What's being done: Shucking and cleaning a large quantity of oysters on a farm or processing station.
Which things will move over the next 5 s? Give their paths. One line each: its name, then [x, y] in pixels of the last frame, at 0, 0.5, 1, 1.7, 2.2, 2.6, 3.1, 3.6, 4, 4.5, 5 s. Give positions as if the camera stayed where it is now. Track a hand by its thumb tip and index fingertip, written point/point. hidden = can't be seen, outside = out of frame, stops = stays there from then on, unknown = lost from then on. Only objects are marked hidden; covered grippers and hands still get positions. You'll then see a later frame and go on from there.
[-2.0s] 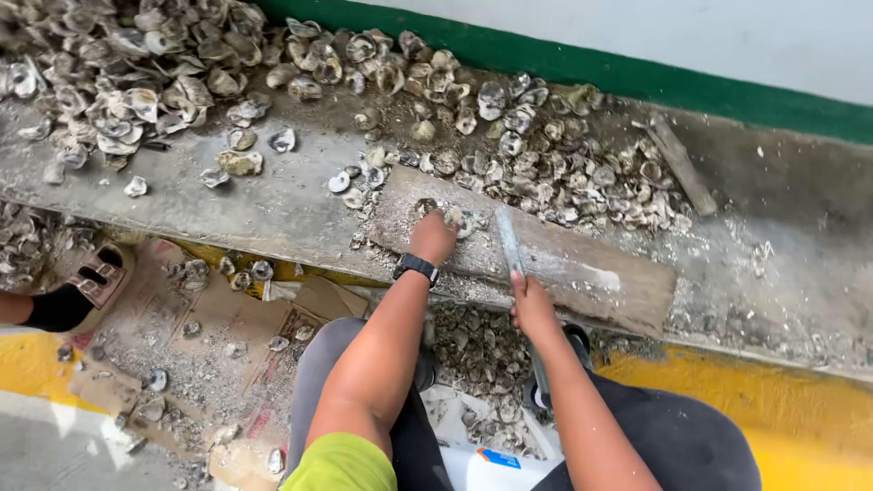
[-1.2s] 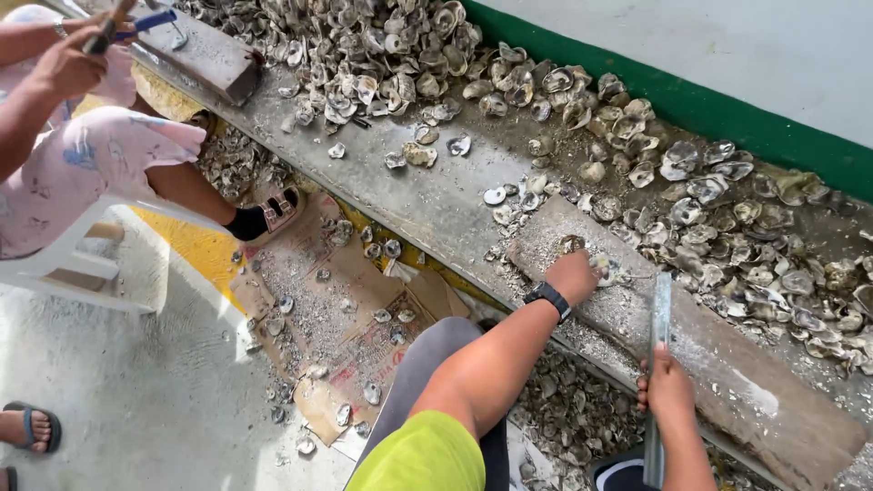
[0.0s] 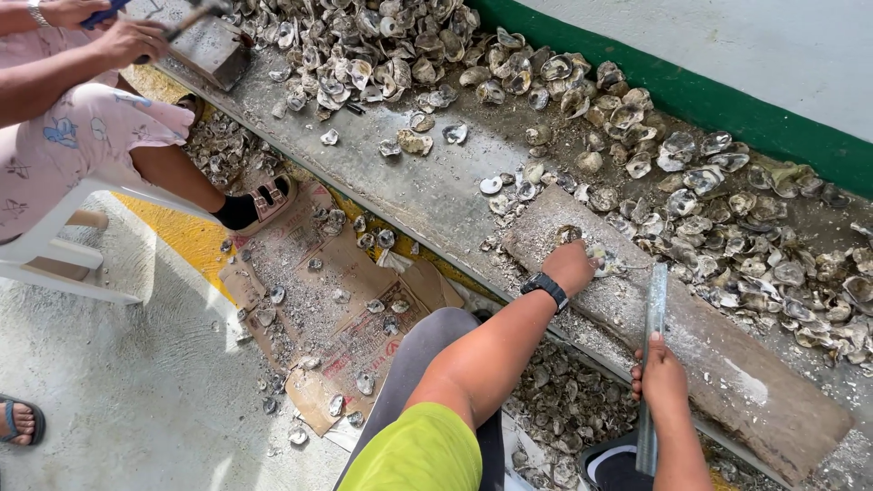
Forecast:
gray metal pipe: [652, 366] [653, 355] [643, 324] [635, 331] [646, 321] [647, 322] [655, 320] [671, 321] [667, 321] [668, 321] [688, 335]
small dark oyster shell: [567, 235] [567, 235] [567, 235] [567, 235] [567, 235] [567, 235] [567, 235] [567, 225] [559, 204] [565, 222] [683, 314]
left hand: [600, 260]/[581, 257] [592, 260]/[582, 244] [590, 254]/[574, 253] [589, 258]/[573, 252] [588, 257]/[573, 245] [590, 255]/[574, 246] [592, 257]/[571, 259] [575, 254]/[585, 252] [551, 220]/[559, 209] [553, 239]/[571, 224] [656, 313]/[650, 311]
right hand: [655, 333]/[636, 358] [660, 332]/[638, 346] [637, 329]/[648, 344] [632, 333]/[642, 346] [641, 328]/[650, 345] [642, 328]/[653, 342] [651, 331]/[653, 342] [673, 326]/[661, 341] [668, 325]/[662, 341] [665, 321]/[655, 332] [655, 330]/[669, 326]

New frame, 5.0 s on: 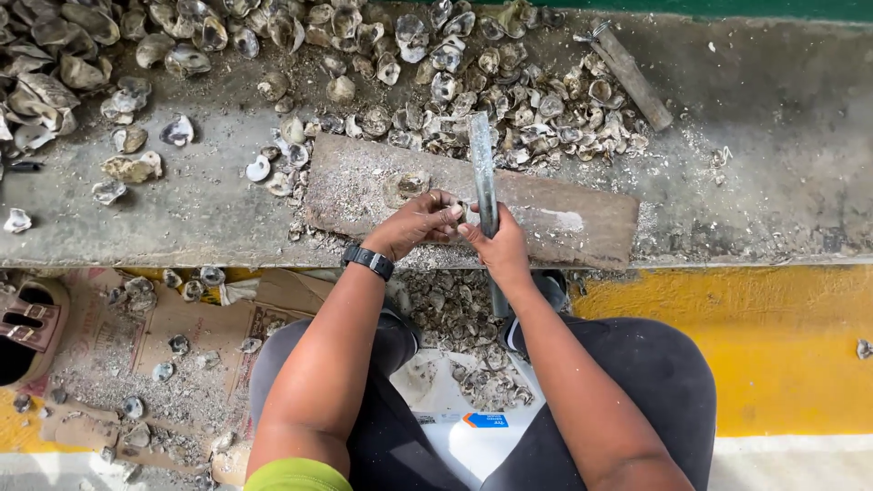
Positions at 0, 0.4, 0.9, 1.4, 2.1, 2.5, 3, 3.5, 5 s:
gray metal pipe: [488, 213] [483, 216] [489, 218] [479, 220] [498, 213] [516, 221] [507, 222] [499, 221] [469, 231]
large pale oyster shell: [406, 185] [406, 185] [406, 185] [406, 185] [406, 185] [406, 185] [398, 182] [361, 164] [359, 168]
small dark oyster shell: [460, 210] [455, 211] [457, 214] [458, 218] [461, 220] [458, 223] [432, 203] [406, 189] [416, 188]
left hand: [456, 209]/[455, 206] [457, 220]/[453, 203] [458, 220]/[456, 205] [452, 224]/[456, 211] [450, 226]/[461, 208] [447, 233]/[465, 212] [430, 209]/[433, 175] [407, 194]/[394, 169] [415, 207]/[396, 181]
right hand: [461, 226]/[473, 212] [463, 226]/[469, 218] [470, 223]/[477, 223] [456, 234]/[469, 226] [477, 215]/[478, 223] [495, 210]/[499, 223] [492, 220]/[494, 221] [483, 217]/[486, 213] [455, 238]/[474, 235]

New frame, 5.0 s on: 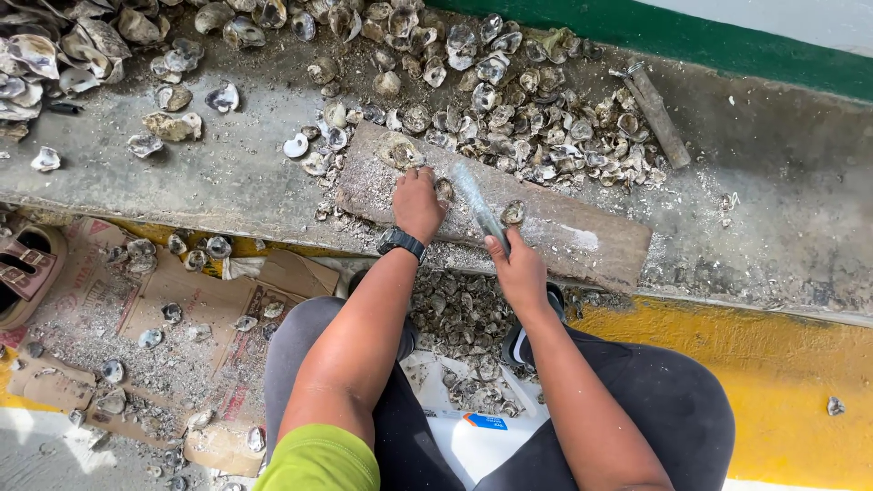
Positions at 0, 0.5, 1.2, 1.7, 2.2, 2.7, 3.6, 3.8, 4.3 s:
gray metal pipe: [496, 235] [500, 236] [525, 232] [539, 237] [517, 241] [522, 227] [507, 247] [498, 253] [513, 240]
small dark oyster shell: [443, 190] [442, 199] [399, 162] [408, 164] [400, 171] stops
small brownish oyster shell: [513, 213] [513, 213] [513, 213] [513, 213] [499, 223] [451, 197] stops
left hand: [443, 206]/[429, 179] [437, 211]/[429, 187] [395, 180]/[389, 144] [413, 177]/[391, 142] [483, 235]/[495, 209] [432, 196]/[426, 181] [432, 201]/[424, 195] stops
right hand: [484, 239]/[500, 240] [493, 241]/[505, 255] [524, 223]/[512, 234] [523, 226]/[528, 229] [502, 242]/[506, 229] [511, 228]/[508, 230] [500, 261]/[508, 255] [491, 261]/[505, 263] [506, 248]/[515, 251]

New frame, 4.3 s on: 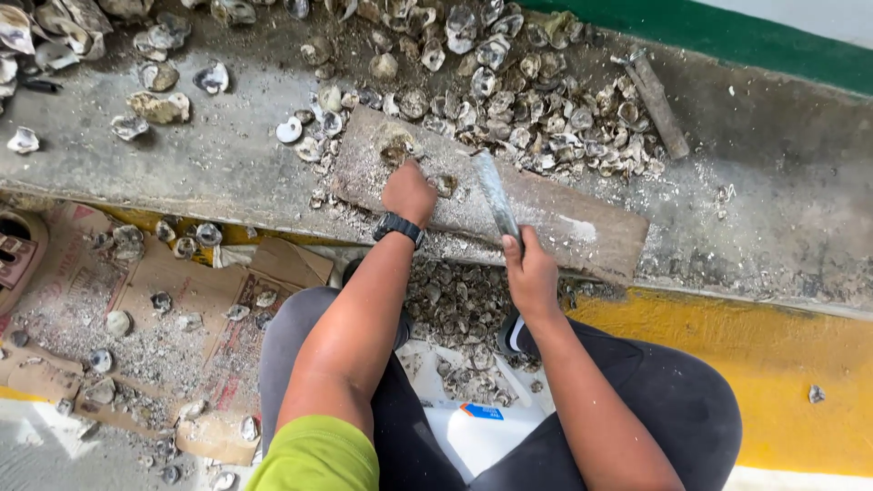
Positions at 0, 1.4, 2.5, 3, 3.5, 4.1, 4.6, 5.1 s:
gray metal pipe: [509, 229] [490, 238] [511, 219] [508, 225] [509, 226] [508, 236] stops
large pale oyster shell: [396, 143] [396, 143] [396, 143] [396, 143] [396, 143] [401, 158] [398, 162] [223, 190]
small dark oyster shell: [394, 153] [394, 153] [394, 153] [394, 153] [398, 164] [402, 176] [405, 175] [235, 207]
small brownish oyster shell: [443, 184] [434, 183] [435, 169] [434, 157] [382, 136] [392, 158] [395, 156] [215, 188]
left hand: [425, 186]/[416, 181] [414, 185]/[418, 174] [427, 170]/[423, 171] [430, 158]/[431, 145] [389, 139]/[385, 131] [392, 184]/[373, 126] [408, 180]/[380, 150] [241, 200]/[217, 187]
right hand: [502, 237]/[510, 241] [488, 240]/[496, 246] [512, 224]/[507, 233] [510, 223]/[500, 231] [510, 222]/[498, 232] [508, 222]/[494, 234] [507, 222]/[493, 235] [512, 216]/[496, 235]

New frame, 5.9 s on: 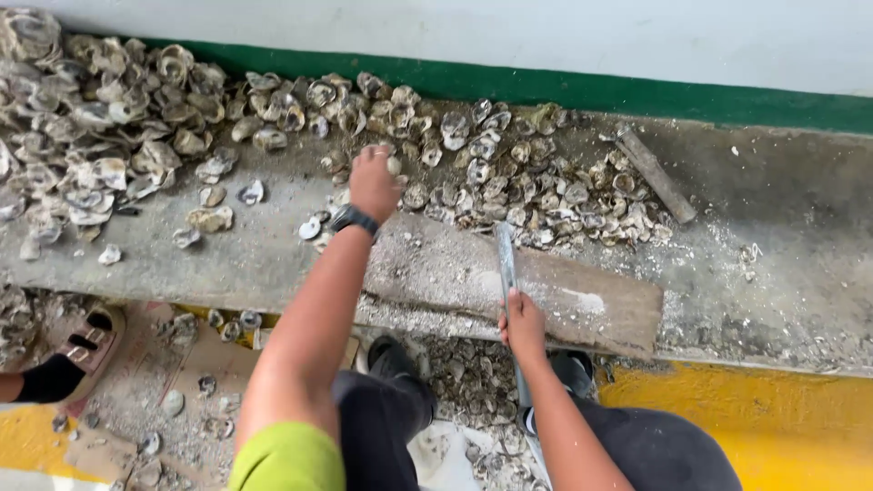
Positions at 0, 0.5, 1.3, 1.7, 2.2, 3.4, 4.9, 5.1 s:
gray metal pipe: [513, 303] [510, 302] [510, 297] [504, 291] [505, 300] [487, 289] [488, 285] [479, 285]
rough gray oyster shell: hidden hidden [395, 125] [398, 217] [400, 250] [407, 239] [406, 254] [414, 253]
cream and white oyster shell: hidden hidden [411, 124] [415, 214] [430, 247] [441, 239] stops
left hand: [399, 179]/[386, 146] [464, 139]/[446, 109] [403, 145]/[393, 109] [415, 231]/[402, 208] [378, 229]/[403, 231] [414, 248]/[393, 243] [390, 245]/[384, 229] [394, 247]/[393, 239]
right hand: [513, 287]/[501, 302] [511, 288]/[498, 305] [511, 283]/[499, 305] [505, 279]/[493, 303] [506, 280]/[494, 302] [485, 294]/[483, 296] [488, 287]/[485, 297] [481, 291]/[482, 299]

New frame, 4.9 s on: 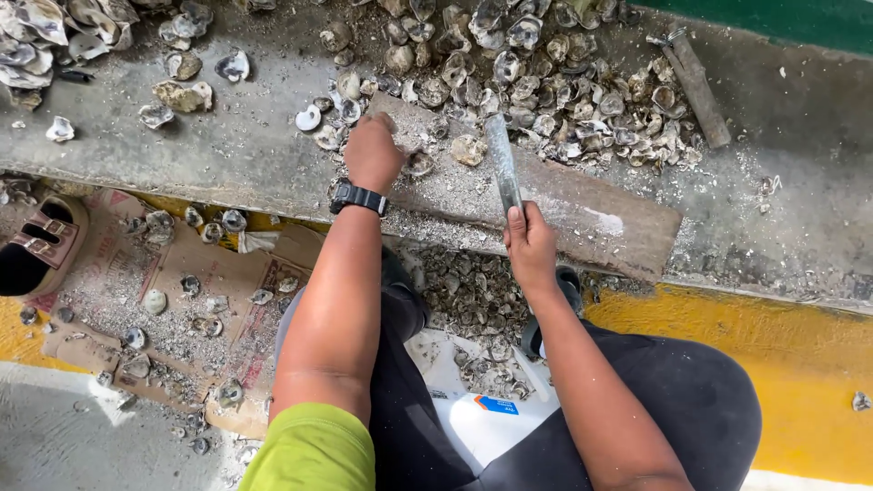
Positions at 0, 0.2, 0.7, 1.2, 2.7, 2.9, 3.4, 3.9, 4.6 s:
gray metal pipe: [513, 205] [503, 204] [496, 209] [488, 212] [530, 205] [523, 203] [505, 208] [514, 212] [527, 202]
rough gray oyster shell: [417, 164] [425, 163] [433, 160] [432, 160] [441, 165] hidden hidden hidden hidden
cream and white oyster shell: [468, 149] [468, 149] [468, 149] [468, 149] [477, 135] [466, 136] [453, 161] [451, 162] [457, 158]
left hand: [400, 151]/[394, 131] [403, 154]/[402, 144] [410, 149]/[408, 143] [411, 148]/[409, 146] [457, 130]/[467, 140] [459, 143]/[455, 146] [438, 155]/[430, 161] [435, 159]/[427, 166] [447, 155]/[434, 158]
right hand: [514, 207]/[508, 217] [506, 211]/[503, 220] [490, 219]/[500, 227] [490, 222]/[499, 223] [535, 201]/[520, 213] [525, 203]/[515, 216] [504, 215]/[513, 226] [510, 222]/[517, 230] [525, 210]/[527, 227]

